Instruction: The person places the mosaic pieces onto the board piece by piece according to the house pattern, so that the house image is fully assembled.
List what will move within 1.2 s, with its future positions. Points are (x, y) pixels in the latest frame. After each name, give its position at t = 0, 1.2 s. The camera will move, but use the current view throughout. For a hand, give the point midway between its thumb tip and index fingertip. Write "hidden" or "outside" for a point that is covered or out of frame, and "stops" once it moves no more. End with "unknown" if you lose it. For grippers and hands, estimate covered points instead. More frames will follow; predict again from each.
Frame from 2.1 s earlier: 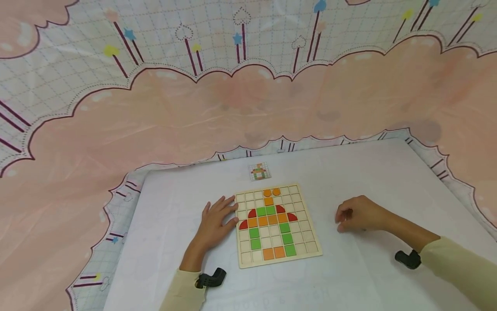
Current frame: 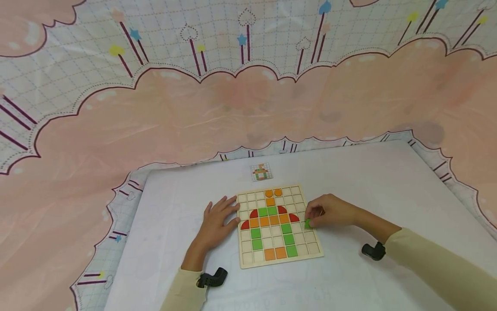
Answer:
green square mosaic tile: (308, 225) (258, 256)
right hand: (302, 224) (252, 254)

